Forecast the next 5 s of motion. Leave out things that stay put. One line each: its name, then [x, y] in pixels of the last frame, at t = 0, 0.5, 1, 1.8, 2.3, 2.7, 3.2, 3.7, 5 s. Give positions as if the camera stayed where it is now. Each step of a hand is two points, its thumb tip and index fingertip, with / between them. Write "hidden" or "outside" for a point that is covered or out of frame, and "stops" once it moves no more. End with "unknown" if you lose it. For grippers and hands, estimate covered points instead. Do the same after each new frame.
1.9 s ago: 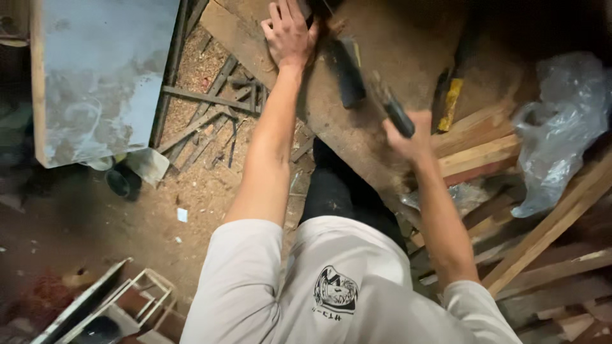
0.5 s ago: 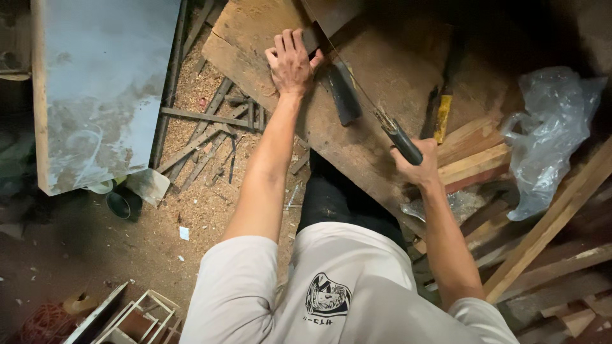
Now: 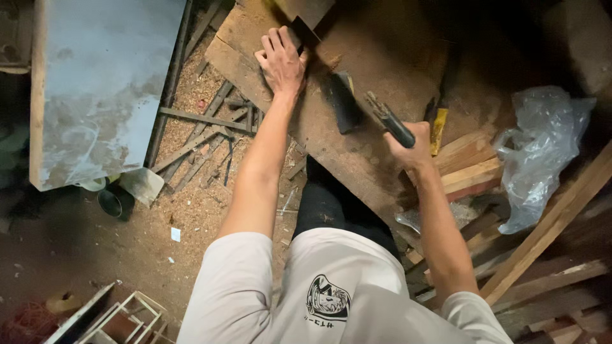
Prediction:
hand saw with black handle: [368, 97] [399, 139] [363, 106] [356, 88] [380, 104] [370, 97] [400, 115] [406, 109] [357, 108]
left hand: [304, 48]/[280, 28] [298, 41]/[272, 27] [305, 47]/[278, 27] [290, 50]/[267, 27] [295, 47]/[265, 28] [292, 45]/[264, 25] [295, 34]/[262, 25] [290, 26]/[256, 19] [284, 38]/[258, 24]
right hand: [386, 135]/[394, 142] [411, 172]/[414, 177] [378, 148]/[389, 153] [376, 130]/[382, 131] [409, 151]/[412, 149] [399, 142]/[406, 143] [416, 148]/[418, 144] [430, 148]/[444, 153] [382, 170]/[395, 164]

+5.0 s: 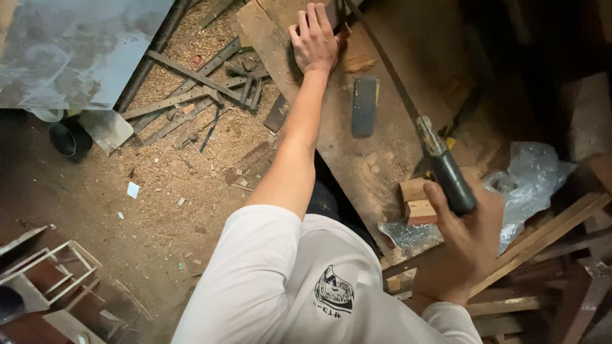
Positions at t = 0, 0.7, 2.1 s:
hand saw with black handle: [419, 118] [430, 25] outside
left hand: [331, 27]/[315, 4] [346, 8]/outside [321, 8]/outside
right hand: [428, 184]/[437, 181] [409, 32]/[421, 31] [383, 45]/[386, 47]

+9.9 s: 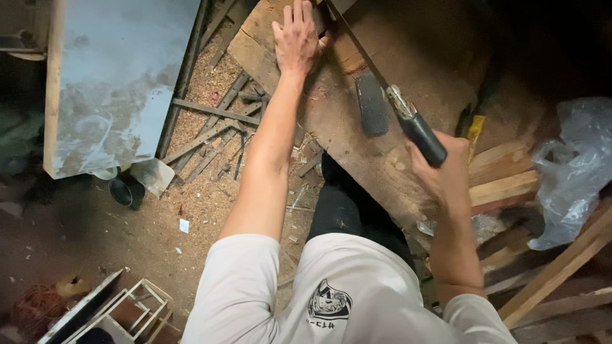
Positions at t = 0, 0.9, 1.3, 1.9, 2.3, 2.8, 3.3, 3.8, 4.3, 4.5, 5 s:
hand saw with black handle: [390, 89] [403, 132] [379, 98] [378, 94] [382, 83] [385, 80] [396, 69] [403, 100] [396, 104] [408, 120] [380, 94]
left hand: [312, 28]/[302, 3] [325, 34]/[301, 10] [322, 31]/[298, 5] [320, 43]/[299, 15] [312, 34]/[299, 14] [310, 30]/[301, 9] [325, 37]/[301, 8] [326, 31]/[298, 5] [326, 31]/[297, 5] [326, 30]/[297, 8] [312, 31]/[299, 6]
right hand: [407, 143]/[409, 139] [414, 169]/[422, 175] [391, 145]/[396, 147] [402, 141]/[407, 138] [408, 133]/[411, 133] [417, 130]/[419, 133] [425, 120]/[428, 121] [424, 146]/[429, 147] [418, 150]/[421, 151] [421, 158]/[423, 156] [395, 142]/[401, 140]

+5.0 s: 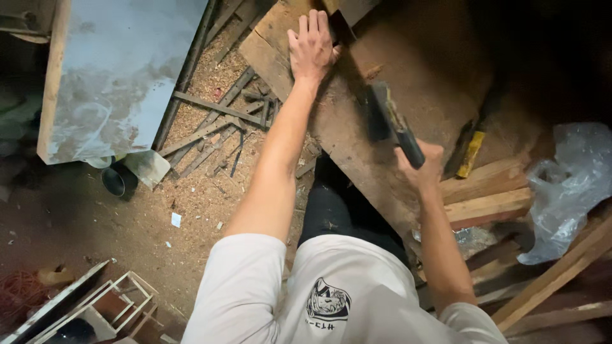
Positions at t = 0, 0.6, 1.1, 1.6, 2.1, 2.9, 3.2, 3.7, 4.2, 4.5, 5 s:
hand saw with black handle: [387, 100] [394, 123] [386, 122] [381, 124] [387, 131] [393, 120] [400, 135] [396, 135] [393, 127] [413, 156] [390, 124]
left hand: [326, 32]/[317, 7] [337, 48]/[319, 22] [337, 74]/[322, 46] [339, 72]/[320, 44] [340, 70]/[328, 47] [335, 61]/[323, 40] [341, 60]/[322, 35] [336, 55]/[324, 32] [328, 53]/[321, 33] [324, 49]/[322, 34] [343, 62]/[324, 31]
right hand: [398, 148]/[404, 147] [405, 165]/[412, 168] [396, 167]/[404, 168] [395, 171]/[403, 174] [388, 176]/[399, 185] [402, 175]/[409, 181] [410, 183]/[418, 188] [406, 184]/[412, 187] [404, 180]/[410, 186] [420, 204]/[427, 211] [396, 169]/[406, 173]

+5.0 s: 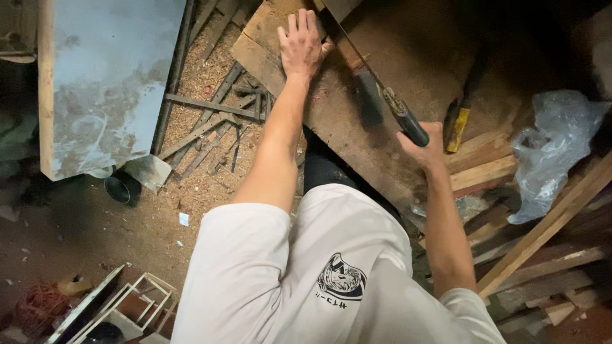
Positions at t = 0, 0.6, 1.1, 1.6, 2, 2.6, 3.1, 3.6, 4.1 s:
hand saw with black handle: [384, 90] [396, 106] [390, 90] [378, 79] [402, 117] [400, 104] [376, 75] [378, 70] [384, 85]
left hand: [330, 36]/[307, 6] [328, 32]/[305, 7] [323, 33]/[306, 7] [325, 39]/[308, 13] [328, 28]/[307, 5] [320, 23]/[306, 2] [318, 24]/outside [321, 22]/[306, 1] [319, 16]/outside
right hand: [396, 133]/[406, 136] [409, 152]/[421, 157] [408, 144]/[416, 150] [391, 132]/[400, 136] [415, 156]/[421, 157] [410, 153]/[420, 158] [386, 124]/[393, 129] [398, 121]/[406, 128] [398, 130]/[406, 138]

